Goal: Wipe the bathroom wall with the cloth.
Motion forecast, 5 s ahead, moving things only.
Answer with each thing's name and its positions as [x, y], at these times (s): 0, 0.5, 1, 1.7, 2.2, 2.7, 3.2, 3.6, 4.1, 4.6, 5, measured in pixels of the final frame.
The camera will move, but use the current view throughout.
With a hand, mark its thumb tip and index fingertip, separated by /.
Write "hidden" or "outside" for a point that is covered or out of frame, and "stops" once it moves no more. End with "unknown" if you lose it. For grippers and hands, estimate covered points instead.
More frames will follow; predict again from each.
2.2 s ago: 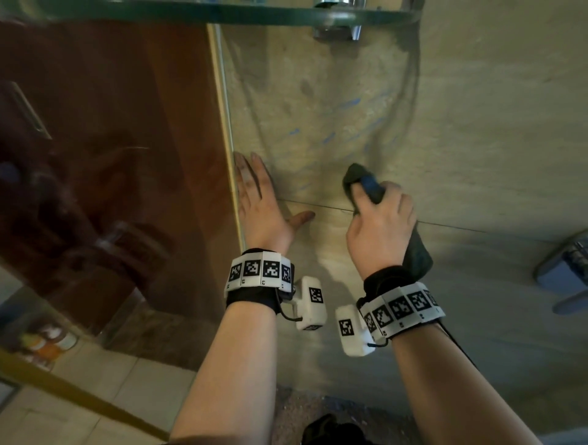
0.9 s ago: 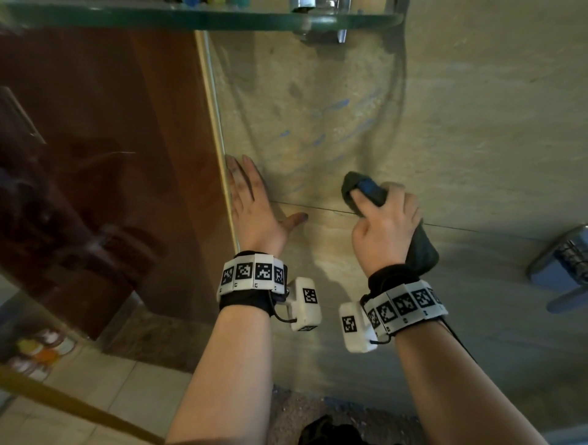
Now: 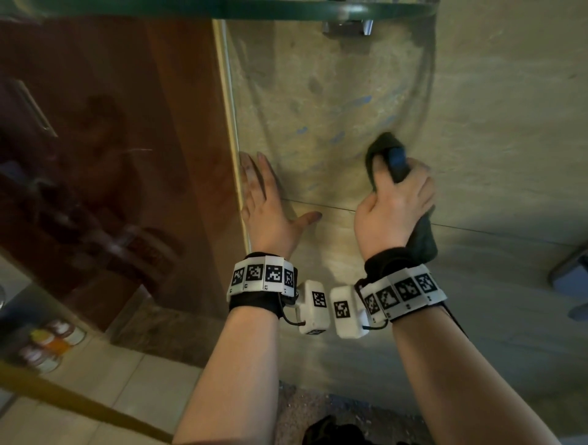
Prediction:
dark green cloth: [391, 161] [396, 172] [408, 244] [342, 248] [328, 233] [339, 244] [315, 244] [289, 242] [288, 236] [280, 199] [331, 185]
left hand: [322, 212]/[255, 154] [323, 212]/[255, 155] [318, 215]/[255, 155] [319, 200]/[336, 202] [276, 186]/[292, 194] [332, 227]/[335, 226] [308, 225]/[314, 225] [257, 193]/[269, 195] [284, 214]/[249, 196] [295, 221]/[274, 194] [331, 227]/[335, 189]
right hand: [380, 198]/[373, 162] [386, 207]/[378, 174] [356, 237]/[335, 218] [349, 235]/[328, 215] [354, 210]/[351, 211] [342, 206]/[343, 198] [319, 208]/[315, 191] [320, 202]/[323, 188] [397, 171]/[445, 148] [390, 176]/[439, 150] [390, 177]/[439, 149]

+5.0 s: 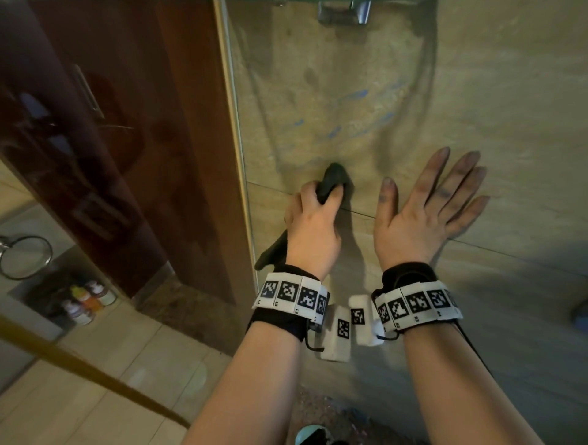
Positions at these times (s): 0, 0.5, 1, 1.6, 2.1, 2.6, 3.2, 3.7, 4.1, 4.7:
dark green cloth: [330, 182] [293, 177] [288, 169] [262, 182] [262, 172] [313, 159] [288, 135] [260, 136] [297, 139] [282, 75]
left hand: [325, 225]/[335, 187] [315, 216]/[296, 172] [309, 210]/[288, 164] [283, 212]/[261, 178] [283, 207]/[262, 169] [309, 206]/[314, 160] [298, 180]/[289, 132] [284, 168]/[263, 125] [293, 185]/[302, 146] [278, 135]/[286, 79]

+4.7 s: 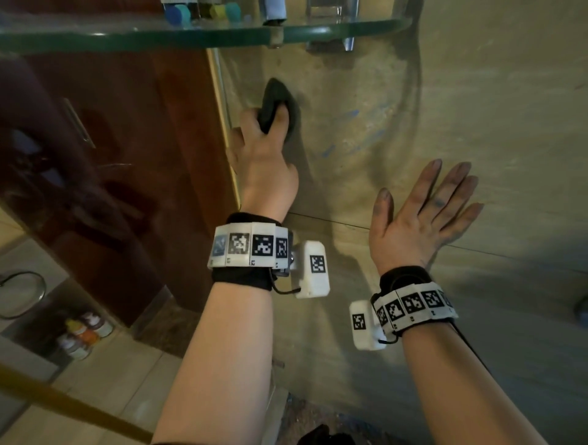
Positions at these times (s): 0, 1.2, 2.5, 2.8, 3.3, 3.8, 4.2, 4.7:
dark green cloth: [274, 101] [319, 140] [328, 152] [319, 96] [366, 155] [367, 96] [394, 143] [291, 144]
left hand: [274, 157]/[277, 104] [312, 198]/[325, 157] [320, 201]/[333, 167] [322, 150]/[323, 97] [346, 200]/[367, 171] [358, 157]/[370, 115] [372, 189]/[392, 155] [325, 188]/[284, 143]
right hand: [385, 188]/[438, 165] [385, 188]/[438, 164] [462, 175]/[526, 154] [463, 178]/[526, 159] [463, 180]/[523, 162] stops

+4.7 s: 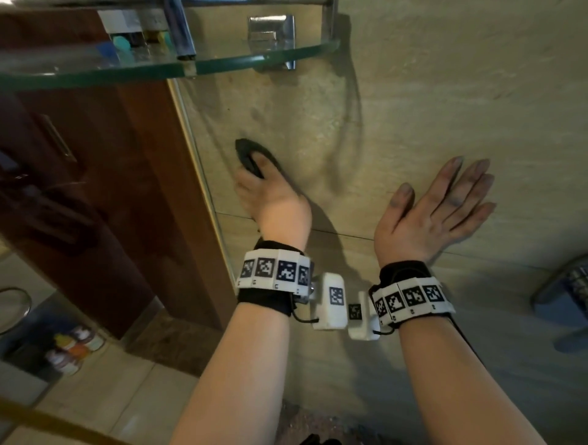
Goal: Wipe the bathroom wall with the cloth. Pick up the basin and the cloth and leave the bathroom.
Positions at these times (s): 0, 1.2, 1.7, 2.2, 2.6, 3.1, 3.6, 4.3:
dark green cloth: [254, 155] [360, 351] [377, 392] [345, 403] [340, 442] outside outside outside
left hand: [289, 195]/[247, 154] [364, 348]/[361, 310] [344, 367]/[358, 370] [328, 402]/[333, 411] [308, 433]/outside [306, 444]/outside outside outside
right hand: [411, 185]/[460, 166] [374, 373]/[365, 343] [392, 413]/[387, 404] [345, 405]/[341, 391] [342, 431]/[338, 428] [345, 442]/[345, 438] outside outside

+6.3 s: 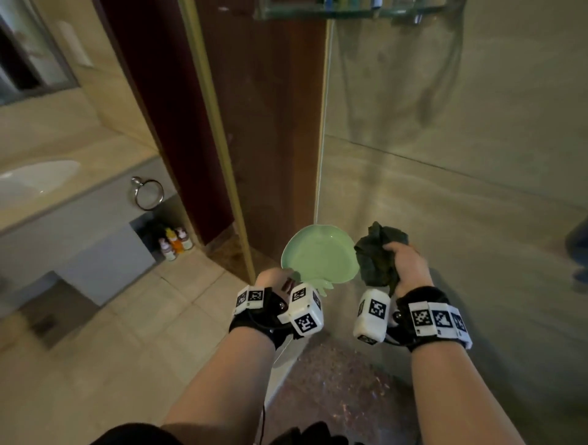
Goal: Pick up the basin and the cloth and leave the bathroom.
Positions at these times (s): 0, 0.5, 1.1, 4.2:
dark green cloth: [378, 255] [297, 300] [54, 361] outside
light green shallow basin: [320, 256] [252, 337] outside outside
left hand: [291, 278]/[293, 274] [228, 356]/[235, 361] outside outside
right hand: [382, 245]/[387, 241] [296, 292]/[289, 290] [57, 347]/[40, 349] outside

